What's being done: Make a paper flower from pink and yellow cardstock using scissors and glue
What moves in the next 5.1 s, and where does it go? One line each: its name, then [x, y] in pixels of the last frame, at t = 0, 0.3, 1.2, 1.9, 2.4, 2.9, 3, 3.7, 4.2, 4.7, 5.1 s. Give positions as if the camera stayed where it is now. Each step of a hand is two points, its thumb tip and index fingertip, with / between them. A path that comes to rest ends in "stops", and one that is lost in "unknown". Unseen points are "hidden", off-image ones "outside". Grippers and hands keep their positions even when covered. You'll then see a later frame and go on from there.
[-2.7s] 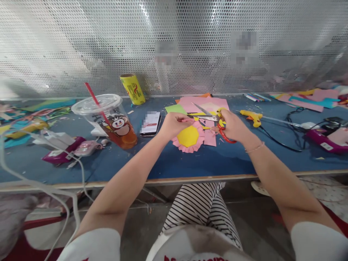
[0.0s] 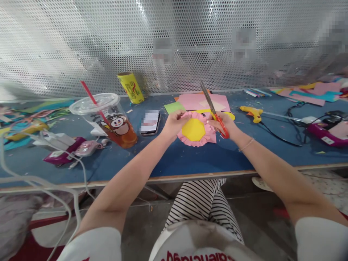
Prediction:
pink and yellow paper flower: [194, 130] [196, 130] [201, 130] [200, 118] [199, 121] [195, 129] [194, 130] [193, 125] [193, 141] [190, 138] [190, 131]
scissors with red and yellow handles: hidden [217, 114] [218, 112] [225, 107] [223, 107] [216, 113] [215, 114] [214, 115] [208, 121] [208, 120] [204, 122]
left hand: [193, 116]/[190, 117] [194, 119]/[191, 118] [192, 117]/[189, 118] [193, 118]/[187, 118] [193, 123]/[192, 117] [195, 118]/[191, 120] [195, 118]/[191, 120] [186, 115]/[184, 115] [198, 132]/[197, 125] [196, 123]/[194, 123] [190, 116]/[187, 116]

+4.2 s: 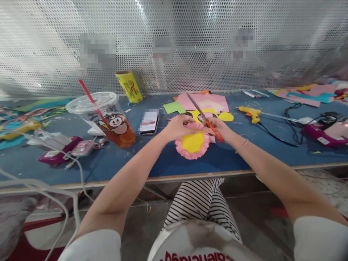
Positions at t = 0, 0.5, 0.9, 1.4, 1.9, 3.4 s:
pink and yellow paper flower: [192, 141] [189, 138] [189, 131] stops
left hand: [197, 132]/[196, 125] [195, 123]/[193, 123] [189, 116]/[186, 116] stops
right hand: [200, 132]/[205, 127] [201, 129]/[207, 125] [202, 133]/[206, 124] [203, 131]/[207, 123] [205, 130]/[210, 123] [207, 130]/[215, 129]

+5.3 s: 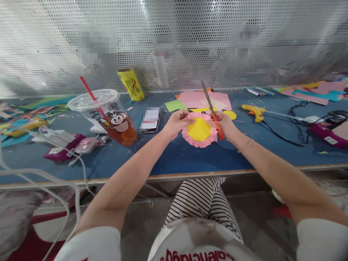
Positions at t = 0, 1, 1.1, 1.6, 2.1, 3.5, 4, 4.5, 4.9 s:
pink and yellow paper flower: [200, 130] [197, 135] [197, 135] [193, 129] stops
scissors with red and yellow handles: [214, 115] [216, 113] [215, 111] [225, 110] [224, 114] [225, 128] stops
yellow hot glue gun: [255, 112] [255, 112] [255, 112] [255, 112] [255, 112] [257, 86] [232, 110] [212, 126] [210, 127]
left hand: [195, 122]/[190, 117] [198, 125]/[197, 121] [198, 125]/[196, 123] [192, 120]/[189, 117] [189, 125]/[189, 116] [192, 133]/[194, 134] stops
right hand: [204, 120]/[209, 119] [202, 125]/[207, 119] [201, 125]/[206, 119] [215, 115]/[222, 117] [223, 117]/[225, 119] [253, 96]/[251, 98] [225, 119]/[226, 113] [215, 128]/[216, 125] [213, 129]/[213, 121]

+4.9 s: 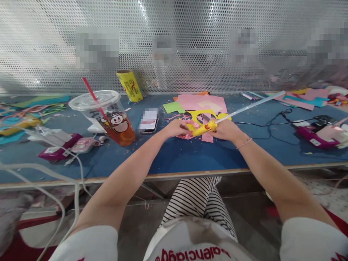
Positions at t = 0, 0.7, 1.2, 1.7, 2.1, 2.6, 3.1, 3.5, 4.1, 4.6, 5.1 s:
yellow hot glue gun: [206, 128] [207, 129] [216, 122] [219, 111] [216, 112] [218, 112] [218, 112] [216, 113] [217, 112] [210, 121] [207, 123]
left hand: [188, 135]/[190, 134] [189, 135]/[190, 135] [189, 137]/[190, 141] [190, 138]/[191, 142] [192, 137]/[190, 142] [192, 135]/[190, 137] [191, 139]/[192, 138] [195, 138]/[192, 138] [190, 132]/[189, 134] [187, 133]/[184, 134] [188, 130]/[186, 133]
right hand: [209, 130]/[210, 123] [211, 129]/[211, 123] [215, 125]/[219, 117] [217, 115]/[224, 111] [214, 117]/[220, 114] [216, 117]/[222, 114] [216, 117]/[222, 114] [215, 118]/[222, 115] [215, 118]/[221, 115] [209, 126]/[214, 121] [208, 128]/[211, 121]

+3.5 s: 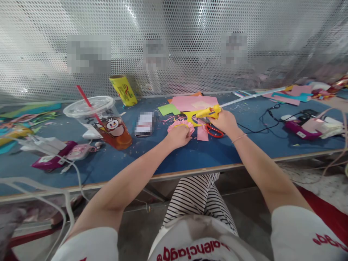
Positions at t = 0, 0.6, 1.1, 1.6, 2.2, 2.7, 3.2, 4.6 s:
yellow hot glue gun: [209, 112] [210, 112] [203, 121] [201, 123] [196, 124] [198, 124] [204, 117] [210, 112]
left hand: [190, 138]/[187, 138] [185, 133]/[185, 135] [183, 134]/[180, 134] [184, 131]/[181, 134] [182, 128]/[181, 133] [182, 129]/[182, 133] [183, 131]/[182, 135] [180, 137]/[184, 136]
right hand: [209, 118]/[215, 114] [209, 118]/[214, 114] [204, 125]/[208, 121] [203, 127]/[205, 121] [202, 128]/[202, 125] [205, 128]/[205, 124] [204, 123]/[208, 117] [208, 119]/[211, 114]

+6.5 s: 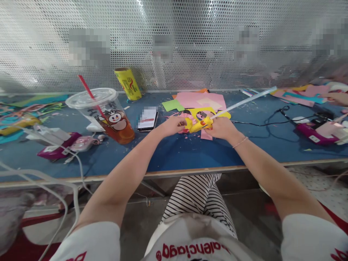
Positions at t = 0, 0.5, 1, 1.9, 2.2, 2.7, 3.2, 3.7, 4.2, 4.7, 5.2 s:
yellow hot glue gun: [202, 125] [200, 125] [200, 125] [200, 125] [202, 124] [215, 112] [214, 112] [217, 111] [206, 120] [203, 122] [200, 124]
left hand: [183, 127]/[185, 128] [183, 128]/[185, 130] [182, 131]/[185, 130] [181, 128]/[185, 129] [183, 131]/[187, 130] [185, 131]/[185, 135] [189, 134]/[186, 134] [185, 128]/[185, 131] [186, 131]/[183, 131] [184, 127]/[183, 131] [184, 127]/[184, 130]
right hand: [205, 127]/[207, 116] [206, 127]/[209, 118] [205, 127]/[208, 121] [208, 127]/[207, 117] [207, 126]/[208, 117] [214, 117]/[221, 110] [214, 117]/[221, 111] [214, 116]/[222, 111] [207, 124]/[212, 115] [205, 126]/[208, 115] [204, 126]/[207, 114]

